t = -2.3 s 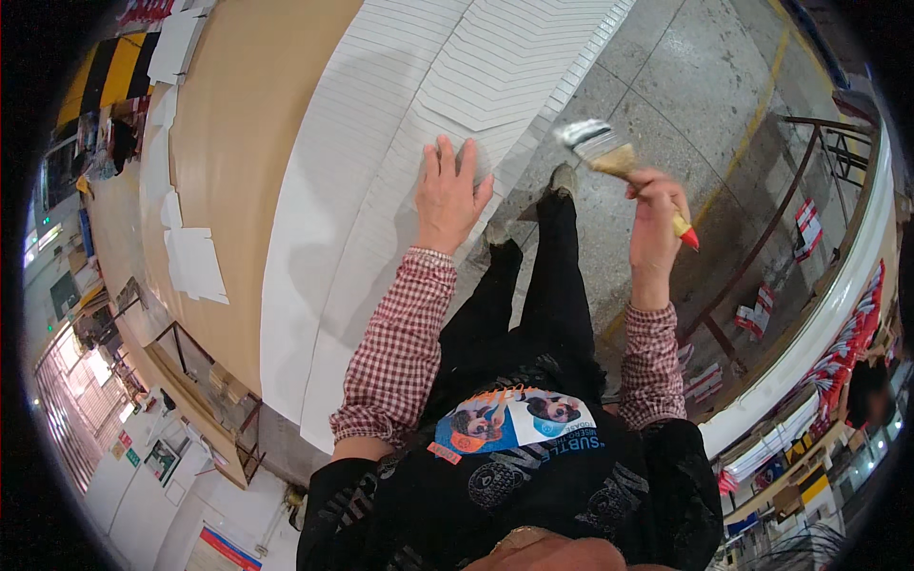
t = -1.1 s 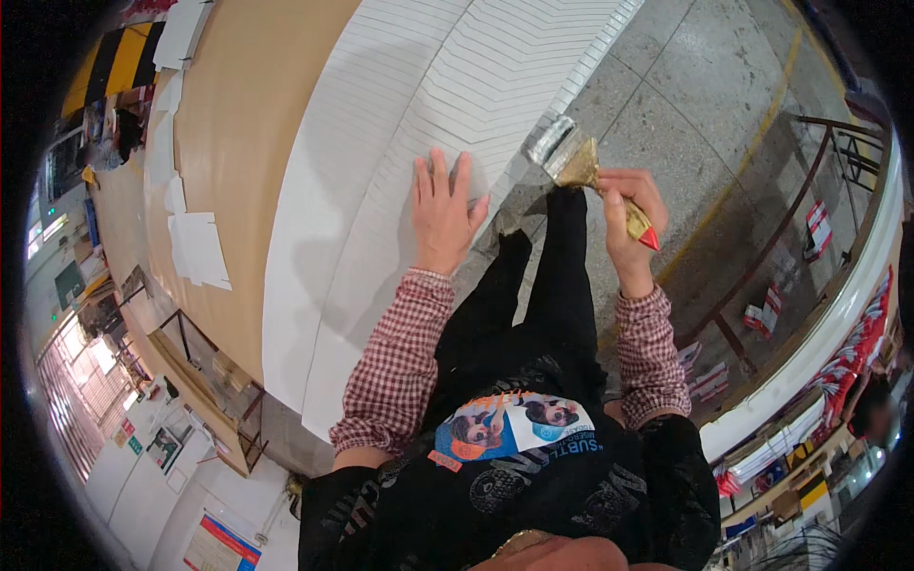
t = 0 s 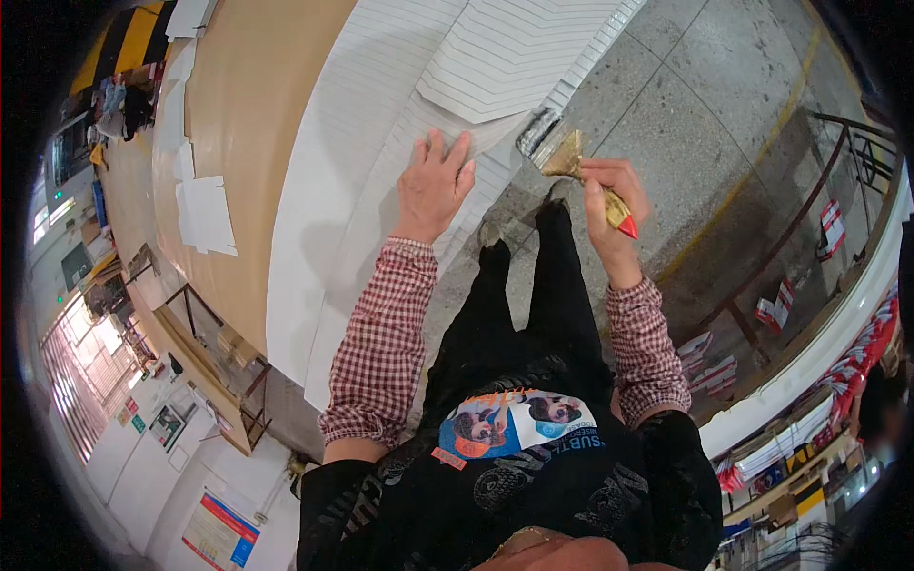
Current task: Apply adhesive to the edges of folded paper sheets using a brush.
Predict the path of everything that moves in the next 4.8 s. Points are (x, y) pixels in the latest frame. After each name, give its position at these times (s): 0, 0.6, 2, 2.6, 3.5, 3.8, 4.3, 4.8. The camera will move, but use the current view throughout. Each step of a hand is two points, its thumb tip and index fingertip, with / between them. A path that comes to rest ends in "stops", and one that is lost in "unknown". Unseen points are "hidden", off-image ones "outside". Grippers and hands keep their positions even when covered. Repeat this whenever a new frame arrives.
wide glue brush with red-tipped handle: (574, 166) (562, 215) (530, 219) (516, 270) outside hidden hidden hidden
left hand: (470, 165)/(464, 133) (483, 193)/(457, 152) (451, 209)/(446, 179) (438, 217)/(434, 186) outside outside outside outside
right hand: (593, 181)/(591, 178) (581, 228)/(578, 226) (548, 238)/(546, 236) (529, 274)/(529, 272) (787, 10)/(775, 4) unknown

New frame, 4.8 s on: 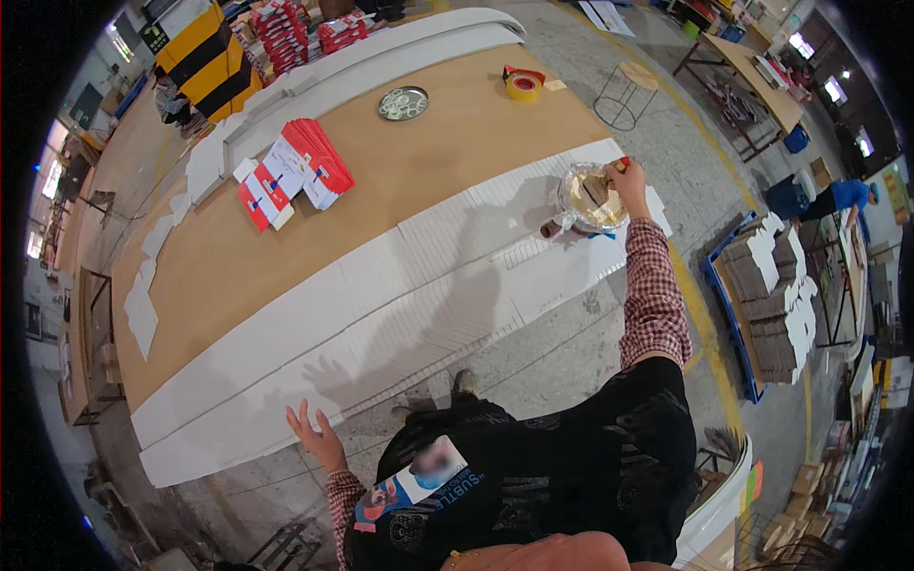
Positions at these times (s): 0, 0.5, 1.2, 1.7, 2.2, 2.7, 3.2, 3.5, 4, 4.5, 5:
wide glue brush with red-tipped handle: (603, 181) (629, 169) (601, 161) (309, 308) (224, 383) (254, 467) (260, 499) (259, 493) (254, 490) stops
left hand: (317, 414)/(303, 402) (327, 417)/(312, 405) (333, 458)/(320, 451) (303, 507)/(295, 500) (243, 468)/(235, 454) (256, 464)/(248, 439) (241, 461)/(239, 442) (235, 456)/(238, 442) (234, 455)/(238, 444) (232, 454)/(236, 443) (233, 464)/(232, 448)
right hand: (604, 165)/(611, 169) (626, 157)/(635, 160) (619, 151)/(618, 157) (329, 294)/(319, 312) (232, 366)/(221, 376) (265, 481)/(261, 473) (270, 510)/(267, 507) (267, 501)/(266, 498) (260, 498)/(260, 496) (258, 504)/(258, 501) (253, 501)/(254, 499)

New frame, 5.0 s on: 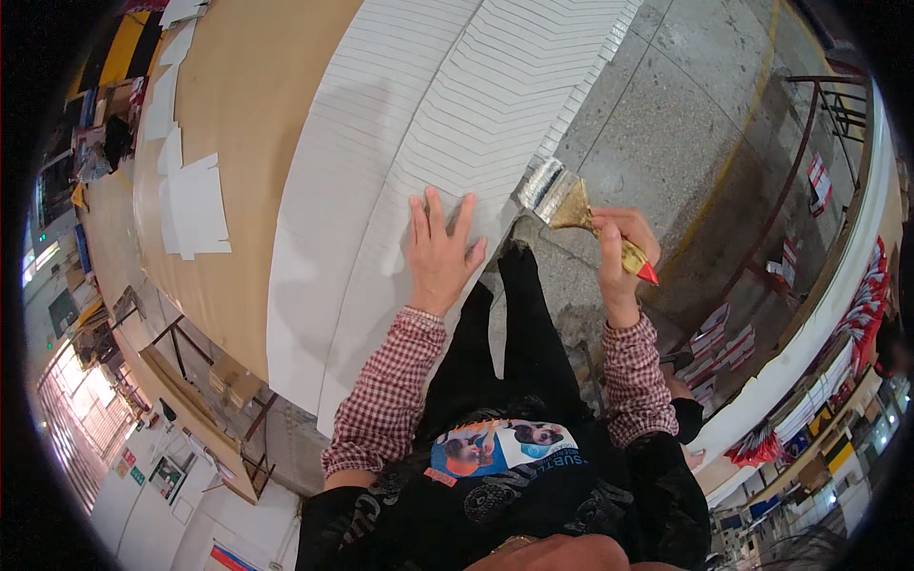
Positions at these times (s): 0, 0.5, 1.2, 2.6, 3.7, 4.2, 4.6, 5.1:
wide glue brush with red-tipped handle: (583, 216) (566, 235) (564, 269) (532, 306) (504, 329) (480, 355) (494, 350) (479, 364)
left hand: (478, 237)/(468, 194) (474, 231)/(474, 192) (452, 259)/(452, 226) (441, 306)/(424, 272) (418, 320)/(409, 291) (425, 327)/(410, 297) (413, 340)/(404, 314) (415, 338)/(407, 312)
right hand: (607, 222)/(599, 223) (588, 242)/(581, 244) (587, 275)/(580, 275) (553, 315)/(547, 312) (518, 337)/(516, 337) (501, 363)/(498, 360) (510, 360)/(506, 356) (497, 373)/(492, 370)

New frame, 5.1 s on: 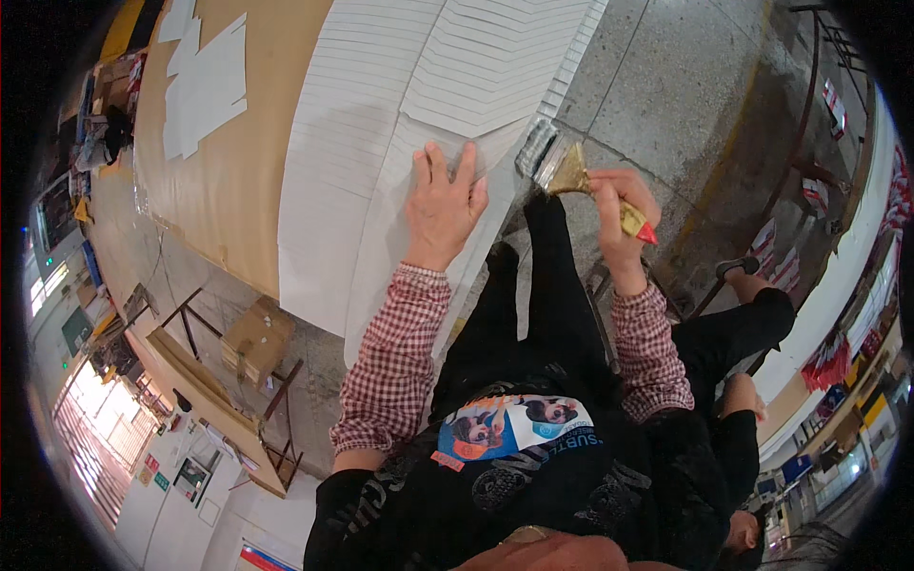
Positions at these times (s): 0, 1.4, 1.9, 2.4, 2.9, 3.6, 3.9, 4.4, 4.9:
wide glue brush with red-tipped handle: (581, 178) (556, 236) (554, 237) (536, 260) (525, 285) (520, 308) (509, 309) (511, 317) (490, 343)
left hand: (481, 181)/(471, 144) (458, 242)/(440, 207) (465, 234)/(455, 202) (442, 268)/(427, 237) (450, 266)/(440, 237) (442, 288)/(435, 259) (448, 291)/(434, 262) (432, 309)/(422, 281) (438, 314)/(423, 287)
right hand: (609, 184)/(599, 187) (578, 239)/(571, 240) (577, 247)/(570, 247) (560, 266)/(552, 265) (551, 293)/(544, 293) (540, 308)/(534, 308) (531, 317)/(527, 315) (527, 324)/(523, 321) (509, 348)/(506, 346)

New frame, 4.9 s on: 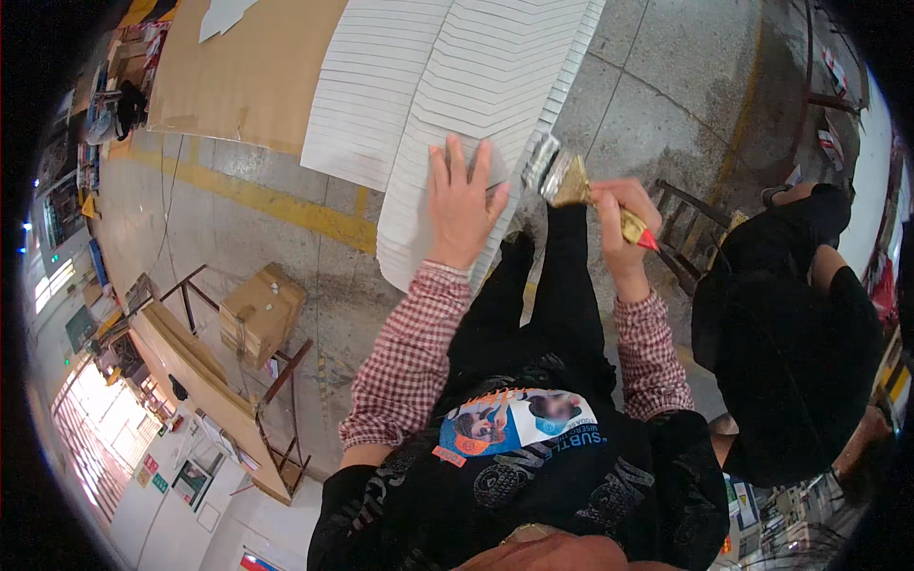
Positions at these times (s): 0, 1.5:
wide glue brush with red-tipped handle: (583, 191) (563, 243)
left hand: (503, 187)/(486, 147) (483, 226)/(477, 186)
right hand: (609, 193)/(602, 195) (584, 244)/(580, 246)

